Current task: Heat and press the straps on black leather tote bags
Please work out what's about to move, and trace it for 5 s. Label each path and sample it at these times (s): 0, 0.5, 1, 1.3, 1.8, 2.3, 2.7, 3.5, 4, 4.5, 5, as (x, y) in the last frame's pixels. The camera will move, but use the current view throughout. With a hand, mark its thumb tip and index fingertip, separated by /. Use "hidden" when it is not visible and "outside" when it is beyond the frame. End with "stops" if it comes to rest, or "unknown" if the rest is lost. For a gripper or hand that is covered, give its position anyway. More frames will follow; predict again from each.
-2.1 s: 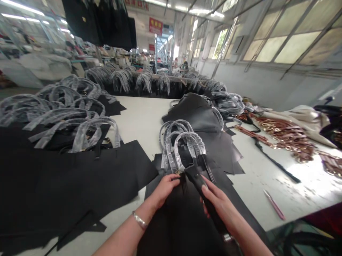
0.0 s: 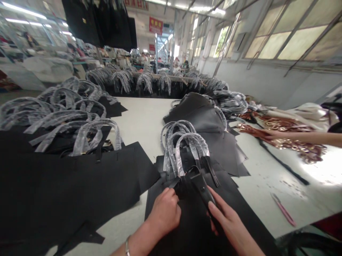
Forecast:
black handheld trimming tool with hose: (206, 198) (215, 200) (224, 203) (240, 230) (229, 215) (233, 224) (235, 230) (238, 222) (233, 233) (222, 218) (217, 198)
black leather tote panel with wrapped handle: (190, 222) (197, 173) (207, 213) (211, 232) (204, 227) (206, 236) (205, 239) (210, 238) (208, 242) (198, 238) (194, 237)
left hand: (176, 201)/(178, 205) (193, 173)/(189, 169) (215, 194)/(216, 194) (212, 206)/(213, 199) (210, 204)/(209, 197) (211, 207)/(212, 199) (212, 208)/(214, 202) (214, 213)/(215, 204) (220, 221)/(216, 207) (184, 190)/(181, 181) (187, 190)/(188, 187)

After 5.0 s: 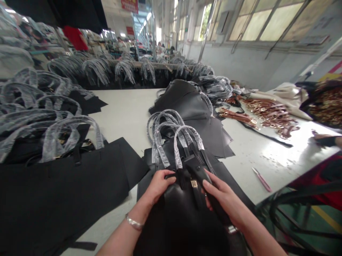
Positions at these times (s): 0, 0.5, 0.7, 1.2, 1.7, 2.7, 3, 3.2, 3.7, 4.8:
black handheld trimming tool with hose: (204, 181) (200, 190) (202, 181) (230, 185) (266, 206) (230, 208) (223, 200) (226, 192) (208, 180) hidden
black leather tote panel with wrapped handle: (184, 220) (187, 209) (188, 209) (194, 213) (120, 201) (190, 216) (190, 216) (190, 216) (190, 216) (181, 193)
left hand: (177, 179)/(178, 176) (180, 174)/(177, 175) (182, 176)/(178, 176) (177, 174)/(176, 174) (139, 123)/(153, 120) (199, 201)/(201, 196) (198, 201)/(200, 198) (197, 207)/(199, 208) (201, 214)/(198, 215) (187, 182)/(174, 163)
right hand: (204, 182)/(202, 170) (203, 191)/(197, 178) (205, 189)/(199, 175) (231, 185)/(224, 174) (270, 208)/(260, 194) (228, 201)/(223, 194) (221, 195)/(217, 187) (221, 190)/(219, 179) (206, 175)/(204, 166) unknown

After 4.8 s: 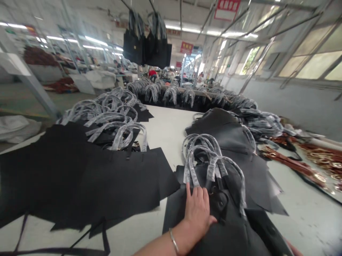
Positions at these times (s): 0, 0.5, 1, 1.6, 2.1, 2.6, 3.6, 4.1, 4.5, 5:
black handheld trimming tool with hose: hidden outside outside (263, 224) (278, 223) (271, 240) outside (253, 239) (258, 248) (244, 247)
black leather tote panel with wrapped handle: (214, 231) (210, 231) (173, 211) (135, 190) stops
left hand: (220, 221)/(208, 191) (197, 184)/(192, 179) unknown

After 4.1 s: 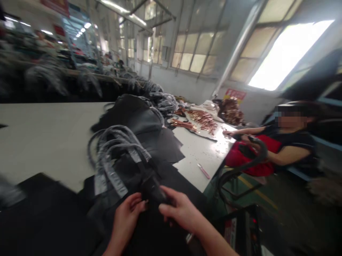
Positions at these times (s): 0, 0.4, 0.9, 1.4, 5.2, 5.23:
black handheld trimming tool with hose: (158, 198) (165, 198) (156, 208) (156, 201) (159, 183) (160, 183)
black leather tote panel with wrapped handle: (155, 228) (152, 232) (149, 231) (150, 228) (159, 215) (160, 215)
left hand: (147, 202)/(142, 196) (137, 203)/(135, 195) (132, 194)/(135, 199) (134, 195)/(140, 195) (148, 188)/(148, 195) (148, 189)/(148, 195)
right hand: (164, 208)/(161, 189) (167, 209)/(168, 191) (160, 222)/(158, 200) (161, 208)/(158, 194) (155, 197)/(153, 199) (155, 197)/(153, 200)

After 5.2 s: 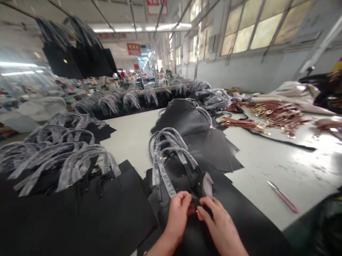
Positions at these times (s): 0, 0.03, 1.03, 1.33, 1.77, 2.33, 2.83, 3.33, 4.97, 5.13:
black handheld trimming tool with hose: (206, 191) (207, 192) (225, 231) (223, 227) (222, 219) (225, 209) (203, 217) (195, 220) (169, 218) (189, 188)
black leather tote panel with wrapped handle: (206, 229) (208, 231) (211, 242) (211, 238) stops
left hand: (193, 193)/(193, 200) (193, 194)/(193, 200) (205, 212)/(198, 209) (207, 213)/(201, 210) (196, 216)/(198, 207) (201, 241)/(210, 229) outside/(217, 244) outside/(218, 250) unknown
right hand: (202, 206)/(199, 207) (202, 206)/(199, 208) outside/(224, 223) (233, 253)/(220, 220) (228, 233)/(221, 208) (222, 211)/(219, 194) (204, 229)/(199, 208) (190, 224)/(186, 208) (165, 220)/(163, 200) (181, 194)/(185, 174)

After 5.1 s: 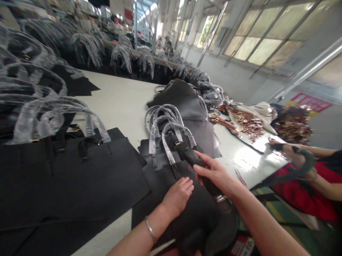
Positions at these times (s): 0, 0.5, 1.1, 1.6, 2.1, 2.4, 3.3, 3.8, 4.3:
black handheld trimming tool with hose: (197, 164) (252, 212) (233, 198) (220, 194) (226, 184) (225, 177) (274, 189) (223, 186) (204, 177)
black leather tote panel with wrapped handle: (184, 199) (184, 199) (184, 199) (179, 192) (180, 188) (180, 188) (234, 195) (179, 194) (184, 196)
left hand: (191, 193)/(196, 189) (179, 172)/(183, 170) (177, 176)/(180, 173) (186, 161)/(185, 153) (194, 167)/(190, 160) (195, 170)/(190, 161) (201, 127)/(192, 143) (162, 149)/(151, 142) (187, 199)/(189, 185)
right hand: (193, 167)/(190, 153) (249, 206)/(244, 201) (234, 201)/(228, 188) (222, 202)/(219, 186) (222, 181)/(216, 175) (220, 171)/(214, 168) (276, 190)/(272, 182) (222, 186)/(216, 175) (199, 173)/(194, 168)

